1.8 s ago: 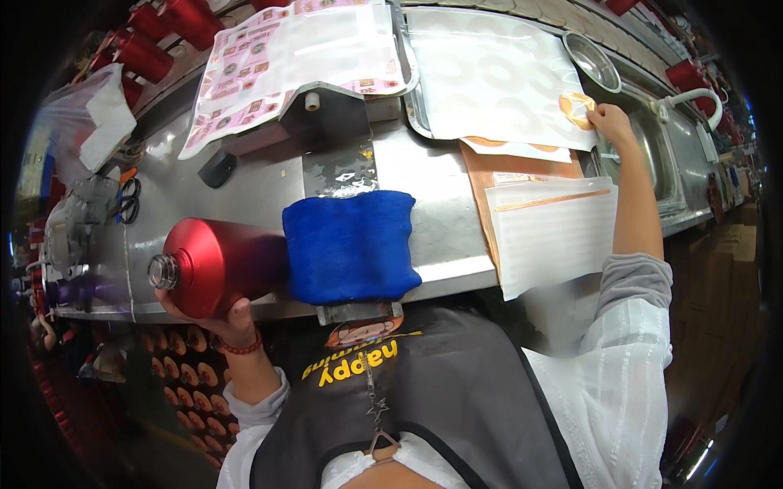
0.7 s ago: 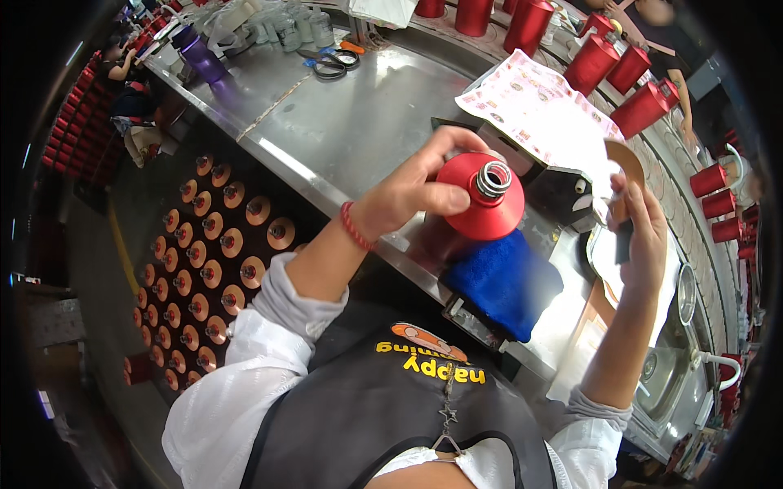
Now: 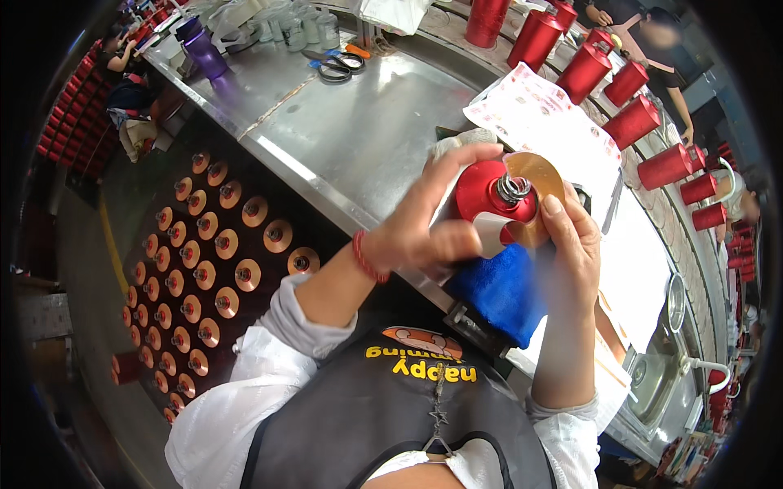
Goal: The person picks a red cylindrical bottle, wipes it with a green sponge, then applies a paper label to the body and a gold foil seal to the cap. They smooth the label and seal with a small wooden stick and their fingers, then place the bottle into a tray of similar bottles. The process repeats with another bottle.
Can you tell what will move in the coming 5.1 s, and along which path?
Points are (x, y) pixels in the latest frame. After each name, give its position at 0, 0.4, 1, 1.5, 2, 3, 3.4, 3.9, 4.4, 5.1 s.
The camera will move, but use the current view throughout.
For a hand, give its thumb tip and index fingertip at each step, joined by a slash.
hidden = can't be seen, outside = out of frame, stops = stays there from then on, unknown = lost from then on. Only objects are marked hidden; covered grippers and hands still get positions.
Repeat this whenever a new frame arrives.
gold foil ring label: (538, 196) (530, 200) (532, 186) (519, 190) (508, 197) (504, 203) (505, 206) (505, 207) (495, 207) (503, 199)
left hand: (492, 228)/(497, 155) (462, 189)/(474, 177) (455, 172)/(474, 169) (478, 197)/(475, 174) (467, 202)/(469, 156) (471, 203)/(473, 149) (473, 204)/(476, 151) (474, 205)/(476, 151) (464, 176)/(473, 148) (493, 256)/(506, 236)
right hand: (548, 200)/(523, 192) (541, 191)/(518, 180) (553, 173)/(516, 176) (512, 206)/(512, 172) (516, 201)/(515, 176) (515, 204)/(516, 180) (522, 202)/(520, 179) (525, 199)/(521, 180) (516, 206)/(518, 181) (510, 208)/(521, 192)

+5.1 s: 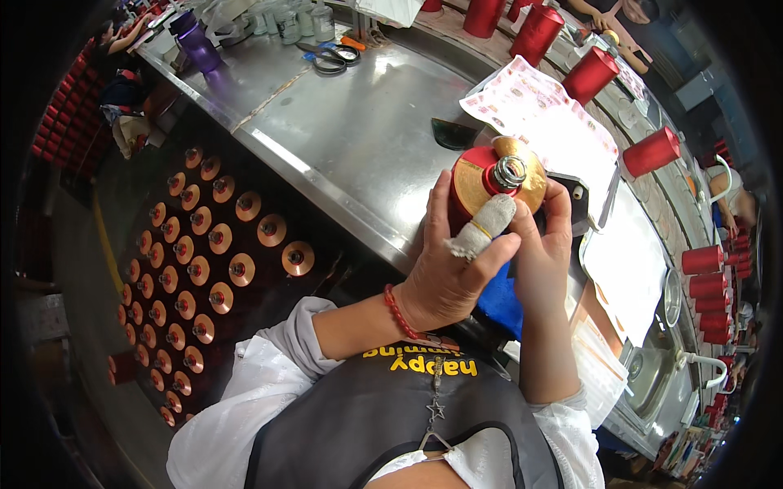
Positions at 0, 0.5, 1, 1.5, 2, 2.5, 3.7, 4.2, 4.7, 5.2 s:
red cylindrical bottle: (488, 199) (487, 205) (490, 204) (479, 194) (483, 192) (485, 192) (489, 197) (489, 199) (490, 197) (467, 186)
gold foil ring label: (504, 192) (502, 206) (501, 205) (487, 197) (488, 196) (492, 194) (492, 193) (495, 197) (494, 194) (479, 176)
left hand: (494, 249)/(508, 228) (484, 219)/(459, 173) (487, 210)/(461, 166) (478, 227)/(468, 188) (476, 234)/(482, 224) (480, 236)/(477, 223) (496, 244)/(497, 233) (496, 231)/(469, 176) (494, 211)/(470, 155) (448, 168)/(461, 134)
right hand: (511, 201)/(522, 186) (521, 199)/(523, 190) (522, 198)/(524, 193) (503, 197)/(513, 186) (507, 190)/(508, 175) (510, 189)/(512, 164) (525, 177)/(526, 175) (538, 173)/(524, 172) (513, 187)/(525, 184) (535, 183)/(522, 157)

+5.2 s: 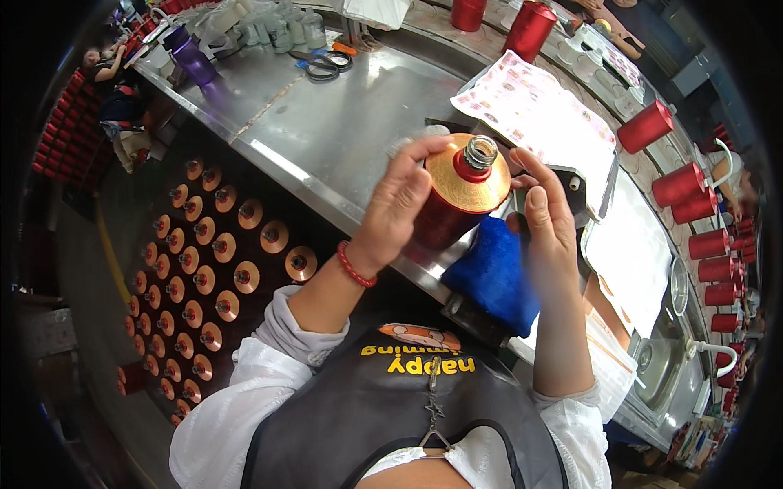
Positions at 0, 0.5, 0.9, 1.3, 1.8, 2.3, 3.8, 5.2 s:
red cylindrical bottle: (455, 196) (456, 201) (457, 201) (456, 201) (457, 203) (456, 207) (450, 207) (452, 214)
gold foil ring label: (467, 185) (463, 194) (464, 194) (464, 195) (466, 197) (465, 200) (453, 199) (454, 177)
left hand: (433, 179)/(448, 141) (458, 199)/(454, 139) (462, 200)/(452, 142) (462, 202)/(454, 142) (459, 199)/(460, 143) (463, 197)/(461, 146) (432, 194)/(442, 148) (429, 205)/(428, 200)
right hand: (528, 189)/(516, 160) (489, 206)/(502, 164) (491, 206)/(501, 165) (499, 188)/(496, 164) (495, 187)/(490, 159) (495, 188)/(487, 159) (470, 207)/(481, 168) (475, 248)/(465, 208)

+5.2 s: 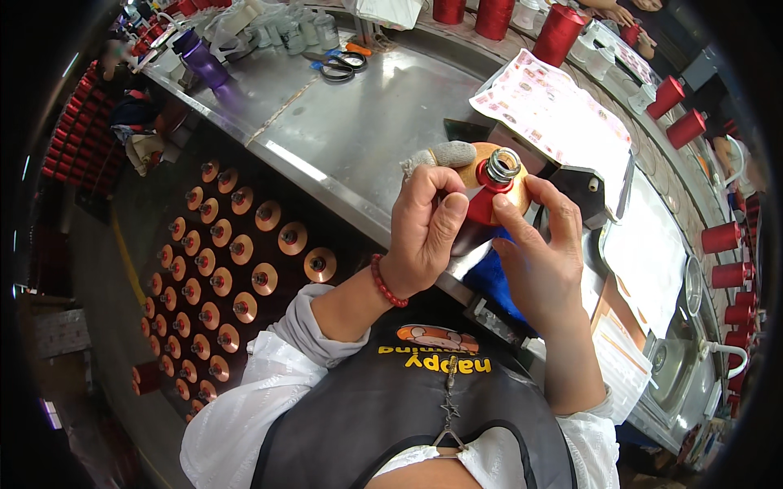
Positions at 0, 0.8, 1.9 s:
gold foil ring label: (482, 170) (486, 200) (486, 202)
left hand: (460, 196)/(457, 193) (466, 194)/(467, 156) (477, 180)/(484, 146)
right hand: (502, 240)/(494, 199) (507, 239)/(522, 186) (514, 237)/(519, 191)

